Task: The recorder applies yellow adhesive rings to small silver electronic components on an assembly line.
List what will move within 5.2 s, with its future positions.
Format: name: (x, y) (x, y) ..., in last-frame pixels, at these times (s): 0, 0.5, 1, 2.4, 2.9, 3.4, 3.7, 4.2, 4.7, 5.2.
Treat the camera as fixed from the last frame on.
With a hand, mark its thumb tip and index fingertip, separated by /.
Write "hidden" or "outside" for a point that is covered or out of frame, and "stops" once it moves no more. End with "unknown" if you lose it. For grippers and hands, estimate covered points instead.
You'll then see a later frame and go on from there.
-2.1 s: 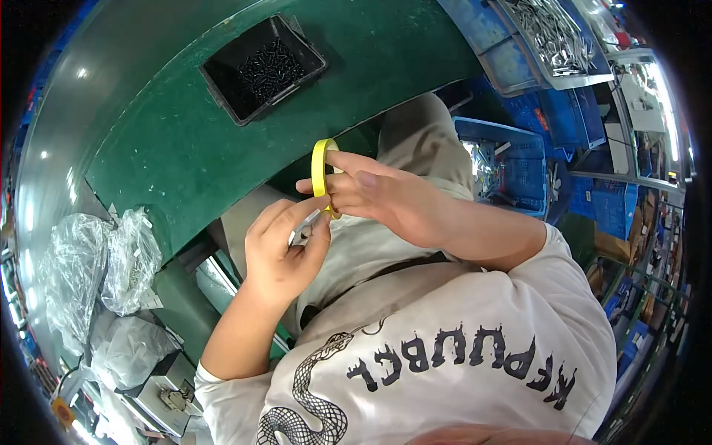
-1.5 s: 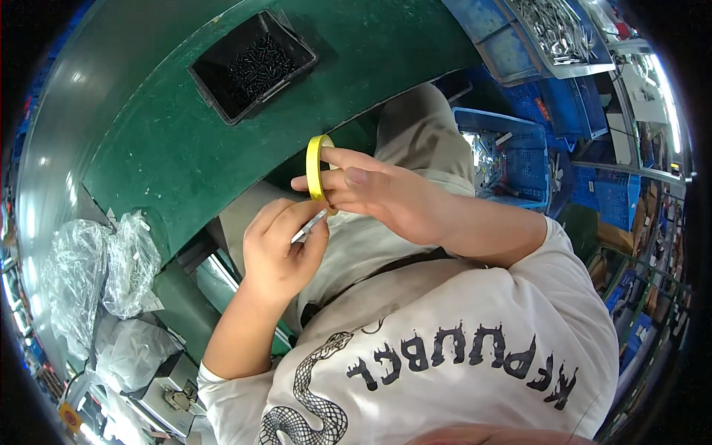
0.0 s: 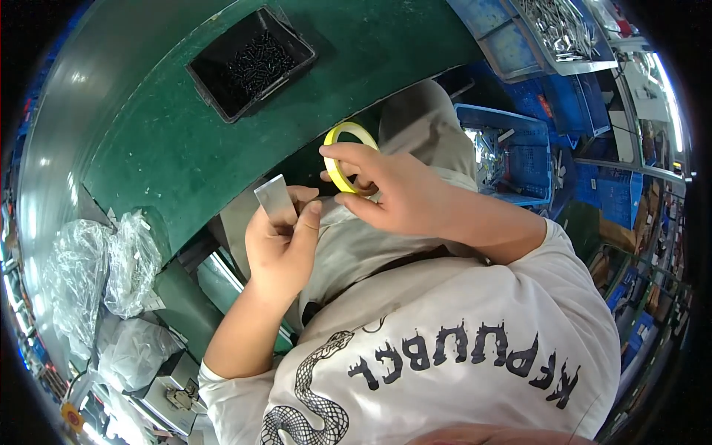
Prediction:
yellow tape roll: (350, 158) (343, 168) (346, 171) (362, 181) (362, 180) (352, 179) (349, 178) (336, 163) (344, 166) (344, 167)
flat silver metal strip: (278, 207) (300, 215) (309, 214) (313, 208) (313, 208) (313, 208) (307, 203) (295, 201) stops
left hand: (315, 207)/(306, 218) (319, 209)/(312, 198) (322, 220)/(317, 209) (324, 202)/(331, 201) (323, 202)/(328, 213) (335, 216)/(317, 199) (321, 206)/(305, 176) (299, 191)/(295, 183) (303, 194)/(294, 185) (318, 199)/(295, 181)
right hand: (348, 202)/(326, 150) (342, 218)/(308, 170) (344, 216)/(309, 172) (338, 190)/(340, 187) (337, 190)/(341, 186) (330, 191)/(334, 179) (333, 197)/(324, 163) (354, 183)/(332, 166) stops

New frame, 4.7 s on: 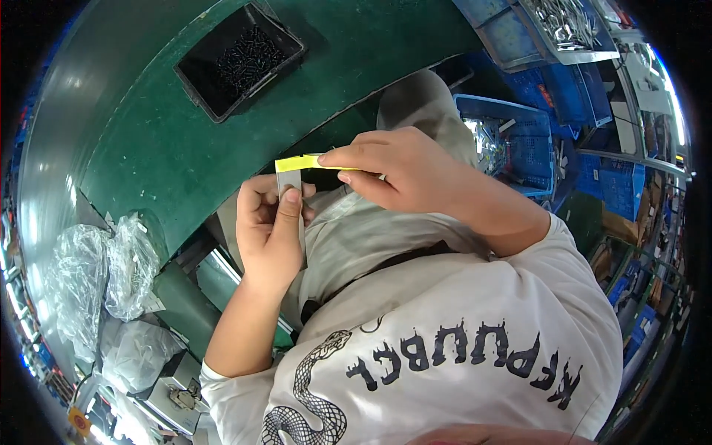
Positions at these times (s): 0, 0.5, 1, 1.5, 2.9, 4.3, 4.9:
yellow tape roll: (337, 162) (337, 164) (341, 157) (338, 158) (355, 147) (318, 10) outside
flat silver metal strip: (293, 206) (294, 200) (294, 200) (295, 194) (309, 217) (250, 56) (276, 92)
left hand: (297, 192)/(288, 183) (313, 197)/(290, 179) (314, 196)/(291, 179) (305, 192)/(294, 176) (295, 189)/(307, 180) (246, 20)/(251, 26) (216, 47)/(227, 48)
right hand: (348, 177)/(323, 160) (350, 177)/(328, 163) (353, 176)/(332, 162) (348, 178)/(324, 161) (360, 180)/(333, 171) (285, 4)/(272, 17) (325, 31)/(310, 30)

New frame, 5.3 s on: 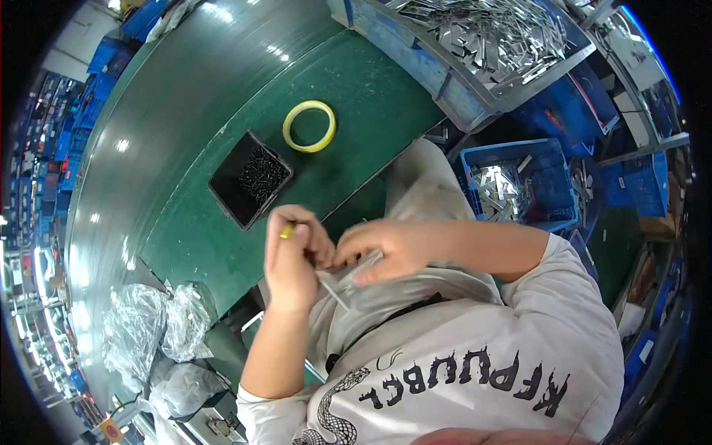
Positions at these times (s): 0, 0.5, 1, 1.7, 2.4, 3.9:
yellow tape roll: (309, 126) (309, 126) (309, 126) (309, 126) (309, 126) (316, 263)
flat silver metal strip: (328, 280) (509, 204) hidden hidden hidden hidden
flat silver metal strip: hidden hidden hidden (499, 18) (333, 283) (304, 290)
left hand: (305, 224)/(309, 216) (359, 290)/(323, 235) (340, 286)/(318, 247) (344, 288)/(330, 259) (351, 296)/(347, 283) (334, 295)/(325, 286)
right hand: (358, 279)/(343, 264) (503, 213)/(502, 204) (490, 48)/(498, 45) (492, 16)/(504, 15) (333, 285)/(331, 276) (345, 296)/(334, 284)

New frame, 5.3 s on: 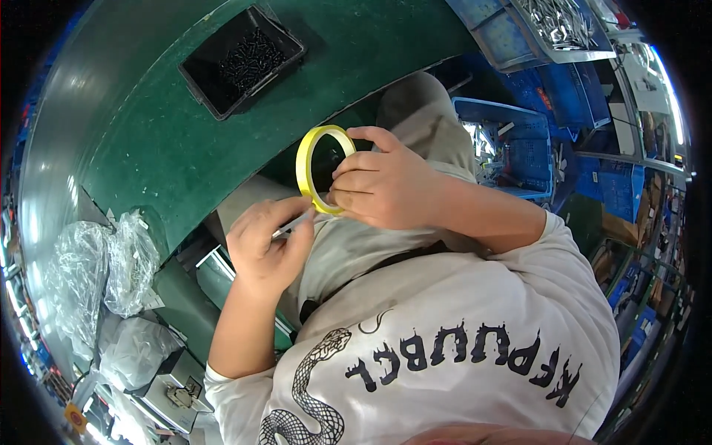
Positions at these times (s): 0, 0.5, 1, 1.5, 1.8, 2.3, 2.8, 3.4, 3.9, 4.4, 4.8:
yellow tape roll: (327, 169) (342, 152) (344, 179) (360, 179) (358, 183) (357, 184) (357, 177) (350, 167) (343, 157) stops
flat silver metal strip: (291, 225) (291, 214) (293, 203) (287, 202) (314, 215) (315, 212) (311, 209) (299, 196) (294, 197) (298, 204) (295, 199)
left hand: (307, 215)/(300, 201) (313, 211)/(308, 212) (319, 201)/(321, 200) (297, 186)/(300, 171) (317, 199)/(329, 204) (323, 203)/(329, 209) (325, 208)/(323, 212) (309, 200)/(297, 183) (301, 192)/(303, 179) (317, 201)/(302, 185) (314, 196)/(292, 178)
right hand: (344, 209)/(342, 200) (354, 201)/(350, 188) (351, 198)/(342, 194) (344, 195)/(349, 190) (341, 194)/(348, 193) (341, 191)/(349, 191) (337, 190)/(345, 188) (346, 185)/(324, 154) (358, 184)/(326, 172) (357, 184)/(322, 173) (352, 181)/(318, 170)

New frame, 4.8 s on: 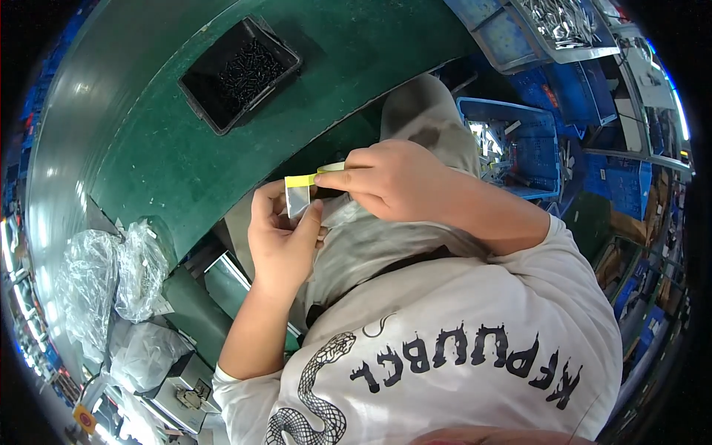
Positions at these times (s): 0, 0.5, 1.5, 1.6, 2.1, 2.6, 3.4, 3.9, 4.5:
yellow tape roll: (343, 170) (346, 170) (353, 166) (353, 165) (371, 151) (362, 20) (343, 16) (361, 36) (361, 36)
flat silver metal strip: (298, 208) (304, 205) (297, 218) (298, 218) (320, 224) (266, 121) (275, 121) (372, 194) (510, 151)
left hand: (317, 205)/(295, 187) (303, 200)/(306, 194) (285, 198)/(300, 189) (287, 198)/(299, 188) (307, 174)/(318, 185) (259, 45)/(266, 57) (222, 64)/(242, 71) (355, 171)/(367, 161) (333, 191)/(320, 198)
right hand: (354, 190)/(320, 180) (354, 193)/(321, 181) (357, 189)/(323, 173) (357, 189)/(324, 173) (381, 172)/(345, 168) (324, 29)/(297, 36) (338, 46)/(315, 43) (375, 225)/(347, 188) (514, 160)/(514, 143)

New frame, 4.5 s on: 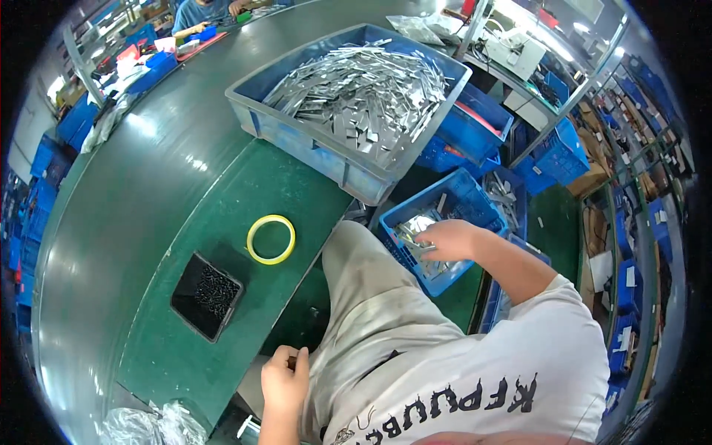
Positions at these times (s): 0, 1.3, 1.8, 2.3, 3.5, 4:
yellow tape roll: (270, 239) (270, 239) (270, 239) (270, 239) (293, 331) (288, 336)
flat silver metal strip: hidden hidden (292, 195) (295, 355) (281, 372) (280, 375)
left hand: (304, 352)/(298, 360) (285, 352)/(281, 368) (296, 359)/(275, 358) (302, 346)/(299, 346) (270, 356)/(283, 353) (270, 355)/(283, 354)
right hand: (428, 252)/(423, 238) (374, 126)/(377, 121) (332, 215)/(345, 213) (272, 295)/(271, 283) (319, 333)/(313, 329) (313, 340)/(308, 333)

